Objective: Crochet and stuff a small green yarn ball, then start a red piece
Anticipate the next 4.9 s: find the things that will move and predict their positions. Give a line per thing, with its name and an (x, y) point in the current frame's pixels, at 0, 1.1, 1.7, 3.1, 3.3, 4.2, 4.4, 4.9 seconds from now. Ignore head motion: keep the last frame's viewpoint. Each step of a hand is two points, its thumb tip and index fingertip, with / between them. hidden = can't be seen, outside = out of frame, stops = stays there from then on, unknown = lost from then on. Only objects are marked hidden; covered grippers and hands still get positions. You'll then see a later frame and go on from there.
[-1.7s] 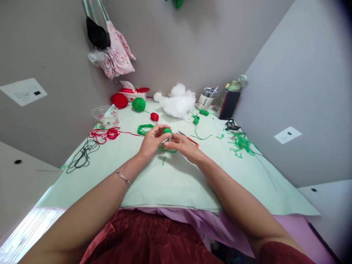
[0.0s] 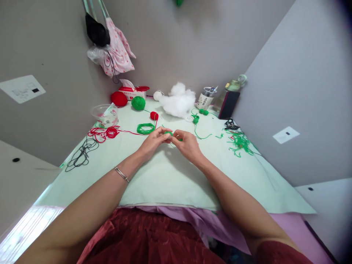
small green crochet piece: (168, 134) (166, 137) (167, 141) (137, 124) (139, 129) (78, 125) (107, 133) (123, 138)
yellow-handled crochet hook: hidden hidden hidden (186, 146) (185, 139) (217, 135) (201, 134) (171, 142)
green working yarn strand: (173, 141) (172, 144) (171, 140) (146, 146) (149, 148) (162, 131) (157, 160) (154, 147)
left hand: (171, 135)/(172, 133) (173, 138)/(169, 136) (172, 136)/(168, 137) (143, 121)/(145, 120) (145, 127)/(147, 127) (82, 122)/(82, 120) (111, 130)/(113, 128) (128, 136)/(129, 135)
right hand: (170, 137)/(173, 143) (171, 139)/(173, 144) (169, 137)/(174, 142) (191, 149)/(190, 149) (181, 140)/(180, 142) (209, 135)/(209, 138) (186, 135)/(183, 134) (155, 147)/(155, 152)

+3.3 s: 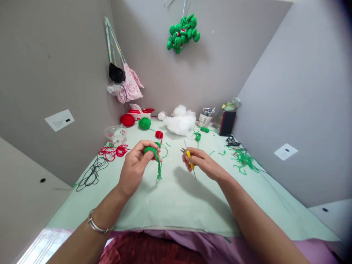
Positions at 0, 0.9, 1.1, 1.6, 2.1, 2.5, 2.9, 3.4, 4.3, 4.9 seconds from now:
small green crochet piece: (151, 152) (99, 148) (123, 154) (136, 159) (135, 160) (138, 161) (145, 167) (165, 180) (166, 182) (174, 187)
yellow-handled crochet hook: (190, 158) (219, 153) (204, 154) (178, 162) (196, 162) (207, 157) (207, 161) (202, 165) (199, 174) (192, 195)
green working yarn strand: (159, 169) (169, 151) (165, 179) (163, 167) (169, 164) (173, 176) (178, 175) (182, 176) (178, 174) (172, 162)
left hand: (156, 150)/(158, 150) (103, 146)/(102, 144) (126, 153)/(128, 150) (140, 157)/(141, 156) (140, 158)/(140, 157) (143, 160)/(143, 159) (150, 164)/(151, 164) (170, 175)/(171, 179) (174, 178)/(174, 182) (180, 178)/(183, 176)
right hand: (187, 159)/(185, 162) (212, 154)/(212, 156) (191, 154)/(188, 154) (163, 167)/(163, 171) (181, 165)/(183, 170) (199, 164)/(196, 160) (198, 168)/(193, 168) (202, 152)/(192, 163) (196, 171)/(186, 174) (176, 187)/(169, 181)

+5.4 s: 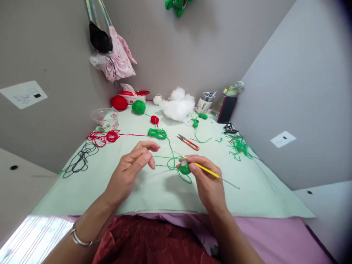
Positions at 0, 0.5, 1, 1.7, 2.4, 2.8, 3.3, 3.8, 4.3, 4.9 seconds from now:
small green crochet piece: (185, 168) (180, 167) (177, 165) (178, 170) (177, 170) (178, 174) (177, 176) (175, 173) (177, 175) (180, 178)
yellow-handled crochet hook: (207, 171) (205, 175) (202, 177) (213, 180) (215, 184) (218, 169) (226, 167) (208, 221) (227, 190) (217, 183)
green working yarn strand: (168, 158) (168, 153) (169, 152) (173, 154) (172, 154) (172, 156) (173, 158) (172, 160) (174, 159) (175, 160)
left hand: (152, 152)/(153, 169) (168, 170)/(168, 175) (177, 167)/(175, 151) (182, 174)/(177, 152) (183, 177)/(171, 144) (184, 182)/(177, 150) (180, 181)/(183, 155) (179, 178)/(176, 152) (182, 180)/(178, 151) (185, 184)/(181, 154)
right hand: (189, 164)/(186, 161) (185, 163)/(183, 162) (183, 162)/(183, 160) (191, 166)/(188, 160) (191, 169)/(186, 166) (206, 167)/(194, 168) (205, 168)/(193, 173) (186, 184)/(175, 182) (197, 178)/(191, 174) (191, 176)/(185, 172)

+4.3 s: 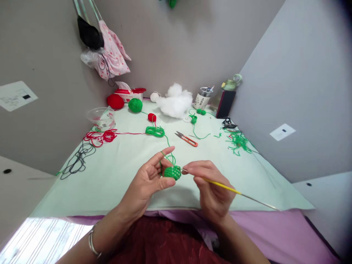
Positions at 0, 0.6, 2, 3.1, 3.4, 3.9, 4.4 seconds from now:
small green crochet piece: (173, 172) (176, 175) (172, 179) (179, 178) (176, 177) stops
yellow-handled crochet hook: (222, 186) (213, 178) (212, 163) (203, 218) (222, 183) (214, 180) (219, 166)
left hand: (178, 177)/(174, 148) (181, 181)/(176, 151) (176, 183)/(181, 163) (178, 179)/(180, 159) (179, 180)/(176, 154) (181, 182)/(178, 156) (176, 179)/(181, 162)
right hand: (193, 175)/(186, 171) (187, 172)/(181, 169) (193, 168)/(184, 172) (184, 187)/(176, 185) (196, 177)/(190, 174) (189, 174)/(182, 172) (205, 166)/(198, 170)

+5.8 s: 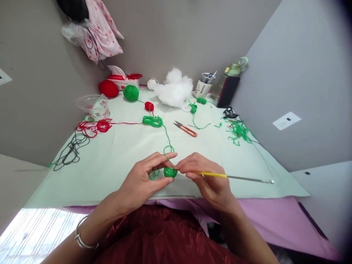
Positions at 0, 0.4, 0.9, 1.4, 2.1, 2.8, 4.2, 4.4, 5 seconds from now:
yellow-handled crochet hook: (214, 175) (191, 208) (220, 170) (211, 167) (214, 162) (210, 154) (219, 172) (216, 157) (220, 168)
left hand: (174, 176)/(179, 154) (177, 170)/(177, 150) (175, 175)/(176, 148) (178, 175)/(176, 150) (178, 177)/(180, 154) (181, 185)/(181, 153) (176, 179)/(174, 147) (177, 181)/(179, 151) (172, 168)/(178, 151)
right hand: (186, 174)/(176, 174) (179, 177)/(167, 181) (196, 168)/(188, 167) (188, 165)/(180, 164) (193, 163)/(186, 165) (194, 158)/(186, 162) (195, 169)/(189, 168) (200, 160)/(193, 163) (198, 163)/(191, 161)

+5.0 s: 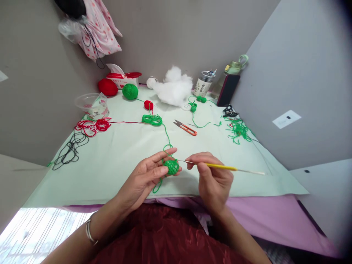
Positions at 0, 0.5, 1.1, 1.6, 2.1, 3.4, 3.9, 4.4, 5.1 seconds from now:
small green crochet piece: (172, 167) (172, 173) (169, 175) (168, 172) (173, 171) (172, 168) (171, 170) (174, 176) (168, 172)
yellow-handled crochet hook: (220, 166) (209, 168) (209, 156) (209, 187) (206, 203) (209, 168) (205, 164) (205, 180) (214, 157)
left hand: (172, 167)/(178, 150) (181, 184)/(178, 149) (176, 183)/(180, 153) (176, 179)/(176, 152) (175, 170)/(178, 151) (174, 169)/(175, 150) (175, 172)/(170, 144) (177, 175)/(176, 148) (172, 172)/(177, 152)
right hand: (198, 161)/(191, 160) (187, 167)/(179, 167) (191, 162)/(182, 167) (182, 178)/(174, 177) (183, 180)/(177, 175) (186, 166)/(178, 165) (183, 164)/(176, 164) (178, 171)/(170, 166) (198, 159)/(191, 161)

